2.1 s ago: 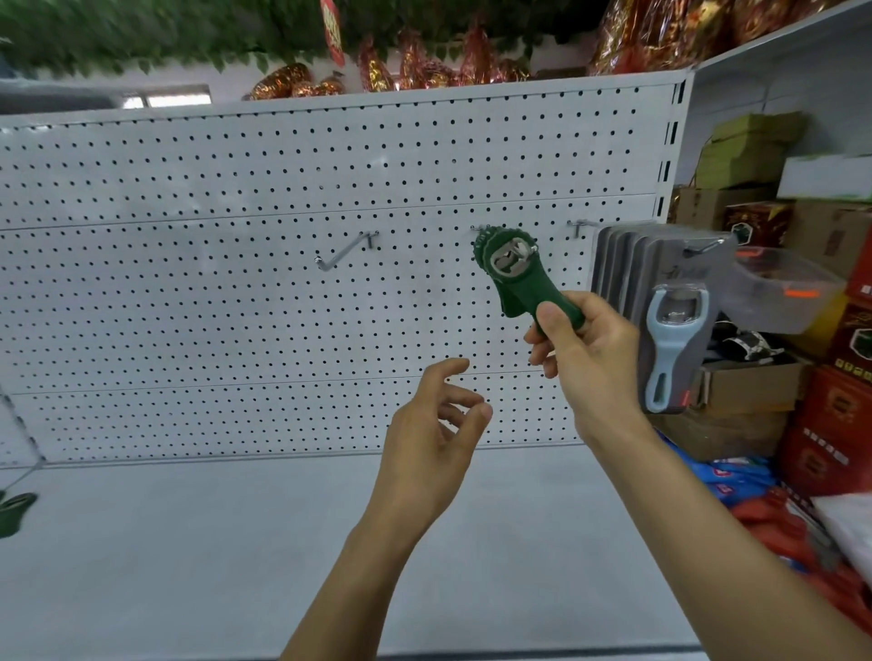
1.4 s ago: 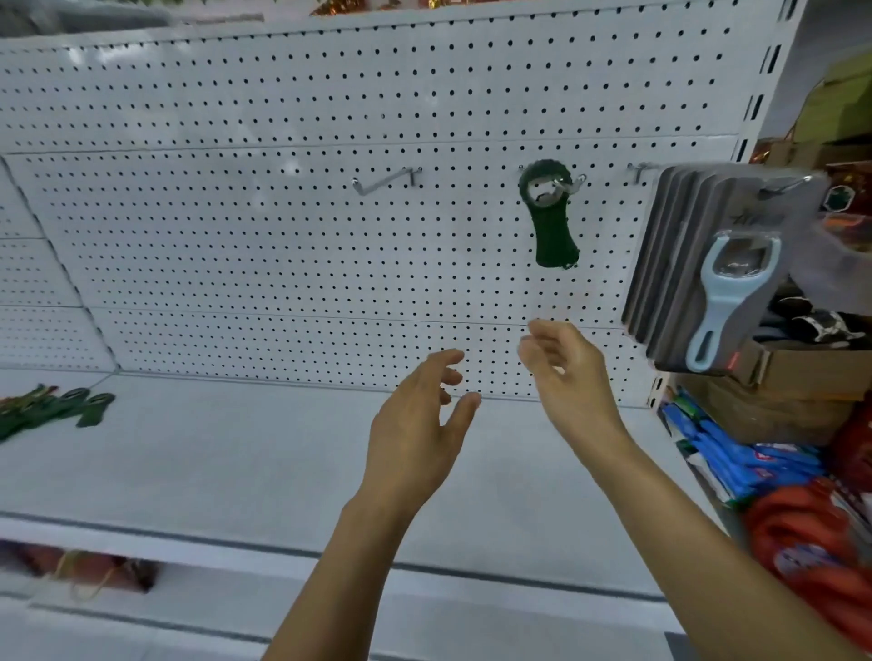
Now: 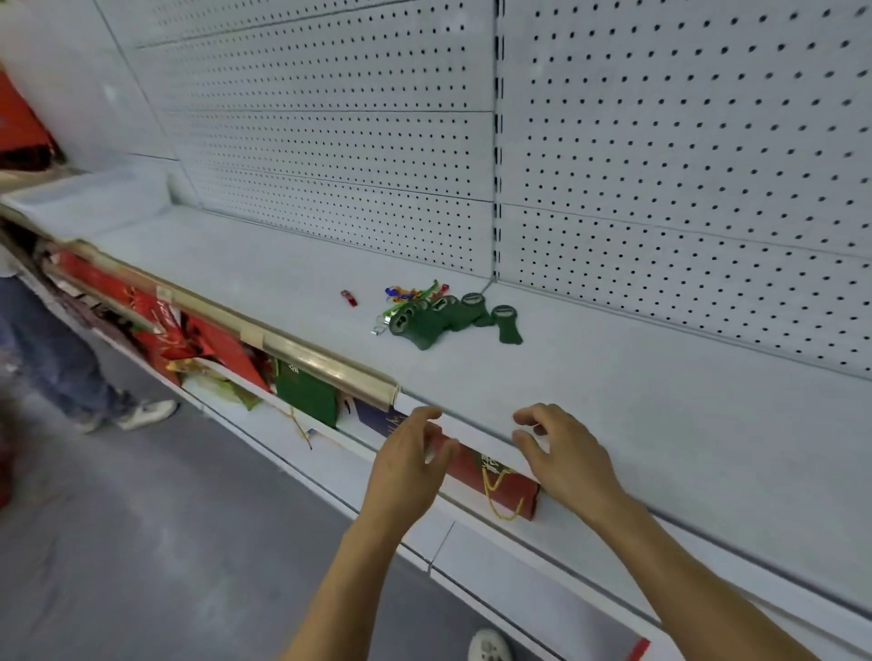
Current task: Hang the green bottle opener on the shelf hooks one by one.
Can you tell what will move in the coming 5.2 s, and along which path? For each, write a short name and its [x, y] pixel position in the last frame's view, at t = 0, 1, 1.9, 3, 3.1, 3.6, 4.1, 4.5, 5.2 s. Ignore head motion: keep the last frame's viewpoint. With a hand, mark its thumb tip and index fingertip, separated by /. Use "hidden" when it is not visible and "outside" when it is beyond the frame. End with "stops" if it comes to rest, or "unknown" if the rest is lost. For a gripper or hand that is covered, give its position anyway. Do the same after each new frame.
green bottle opener: hidden [409, 312] [447, 336] hidden hidden hidden hidden hidden hidden
green bottle opener: [413, 328] [394, 324] [398, 342] outside outside hidden hidden hidden hidden
left hand: [452, 430]/[440, 402] [404, 331]/[389, 318] [427, 346]/[415, 340] outside outside unknown
right hand: [513, 420]/[509, 408] [420, 324]/[427, 310] [465, 358]/[462, 364] outside unknown

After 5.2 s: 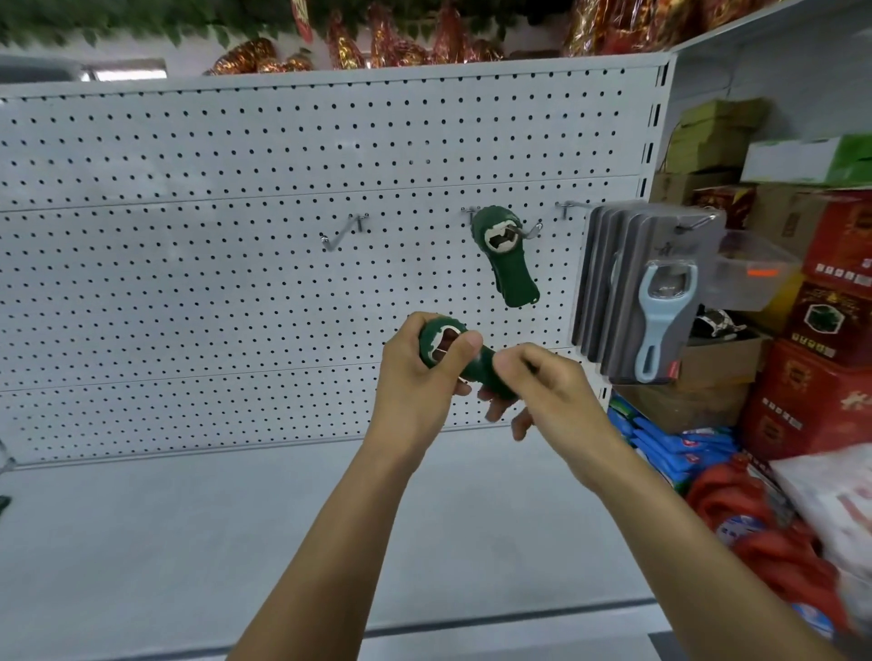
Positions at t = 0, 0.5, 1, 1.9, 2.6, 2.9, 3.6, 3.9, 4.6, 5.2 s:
green bottle opener: [467, 358] [548, 257] [527, 264] [509, 266] stops
left hand: [473, 334]/[462, 337] [494, 411]/[486, 397] [471, 414]/[464, 403] outside/[339, 623] outside outside outside outside outside outside
right hand: [500, 358]/[495, 368] [566, 277]/[559, 281] [542, 284]/[538, 286] [407, 647]/[401, 602] outside outside outside/[3, 504] outside outside outside

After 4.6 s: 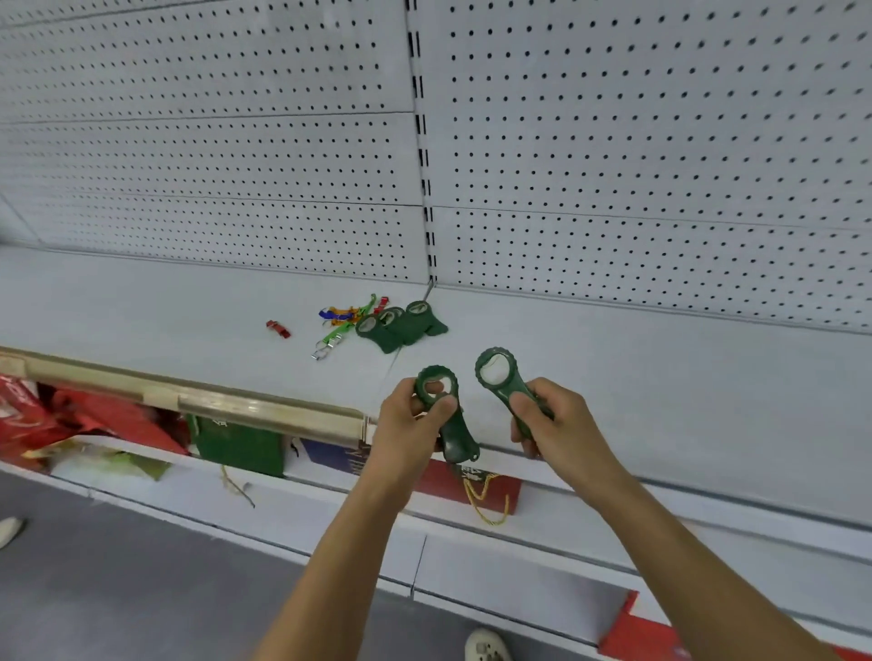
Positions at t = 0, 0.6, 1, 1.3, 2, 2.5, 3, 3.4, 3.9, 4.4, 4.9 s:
green bottle opener: [512, 386] [837, 499] outside hidden hidden hidden hidden hidden hidden hidden hidden
green bottle opener: [448, 413] [711, 490] outside outside outside outside outside outside hidden outside outside
left hand: [457, 398]/[452, 391] [737, 477]/[727, 456] outside outside outside outside outside outside outside outside outside
right hand: [521, 400]/[526, 420] [840, 512]/[826, 523] outside outside unknown

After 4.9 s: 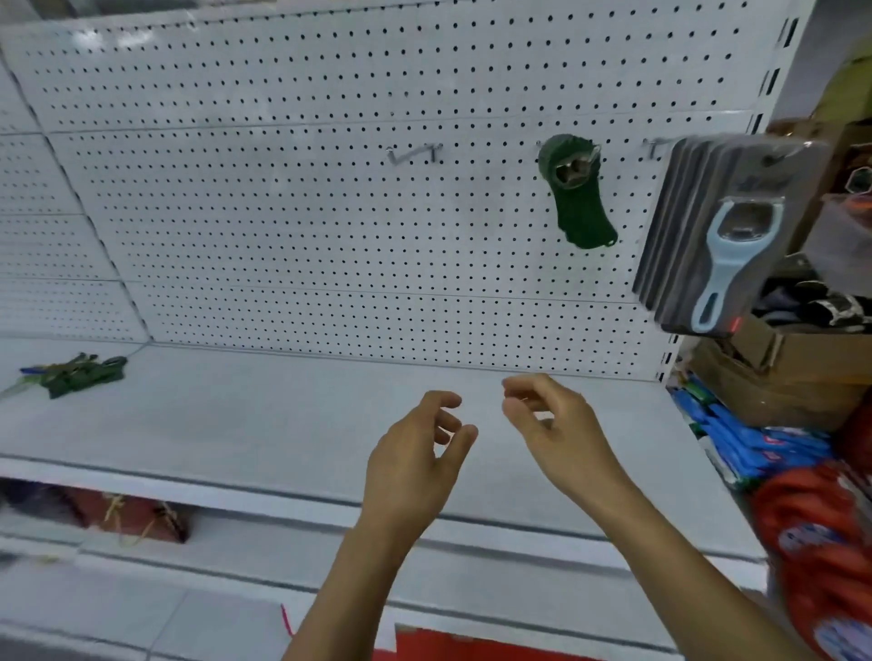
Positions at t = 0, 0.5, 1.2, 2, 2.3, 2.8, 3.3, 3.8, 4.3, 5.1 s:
green bottle opener: hidden hidden hidden [74, 369] [75, 372] [31, 378] [28, 410] [70, 540] [278, 518] [559, 244]
green bottle opener: hidden hidden outside [44, 379] [22, 377] outside outside [18, 533] [218, 515] [467, 344]
left hand: [473, 423]/[462, 398] [271, 522]/[255, 482] outside [70, 377]/[58, 364] [52, 381]/[58, 365] [6, 379]/[18, 364] [22, 414]/[41, 391] [71, 524]/[95, 487] [252, 497]/[268, 458] [468, 326]/[465, 292]
right hand: [508, 399]/[501, 385] [299, 513]/[301, 487] [16, 457]/[28, 447] [72, 374]/[91, 361] [67, 376]/[88, 365] [27, 385]/[18, 395] [21, 422]/[15, 427] [66, 561]/[44, 569] [279, 539]/[264, 543] [565, 255]/[551, 259]

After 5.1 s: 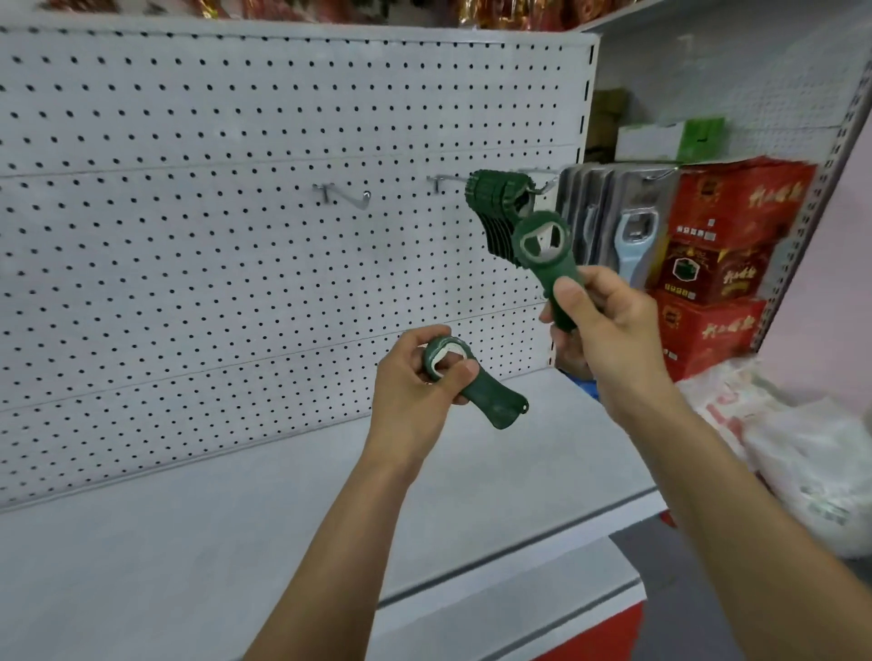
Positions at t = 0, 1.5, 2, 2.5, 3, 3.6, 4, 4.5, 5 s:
green bottle opener: [474, 382] [568, 231] [547, 228] [537, 228] stops
left hand: [473, 363]/[454, 331] [536, 346]/[518, 317] [513, 387]/[500, 362] [480, 460]/[448, 437] outside outside outside outside outside
right hand: [561, 276]/[554, 282] [577, 246]/[574, 255] [557, 239]/[555, 251] [501, 440]/[489, 421] outside/[270, 634] outside outside outside outside

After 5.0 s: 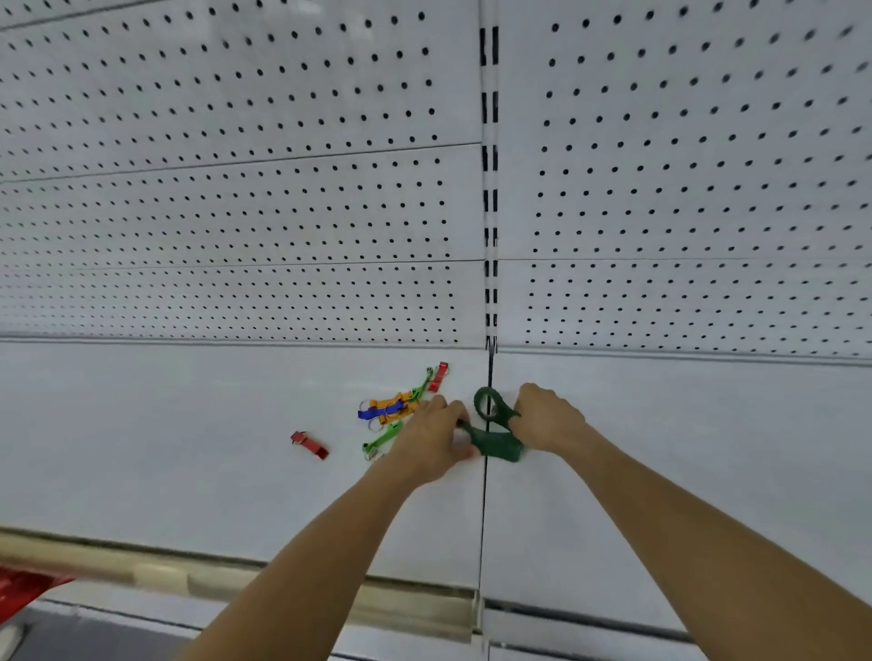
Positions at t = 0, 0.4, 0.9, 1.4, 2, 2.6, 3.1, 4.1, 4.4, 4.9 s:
green bottle opener: [503, 412] [544, 485] outside hidden hidden hidden hidden hidden hidden hidden
green bottle opener: [482, 439] [495, 493] [761, 604] outside hidden hidden hidden hidden hidden hidden
left hand: [474, 445]/[467, 428] [503, 508]/[489, 500] [771, 604]/[761, 544] outside unknown
right hand: [521, 425]/[523, 420] [570, 497]/[573, 503] outside unknown

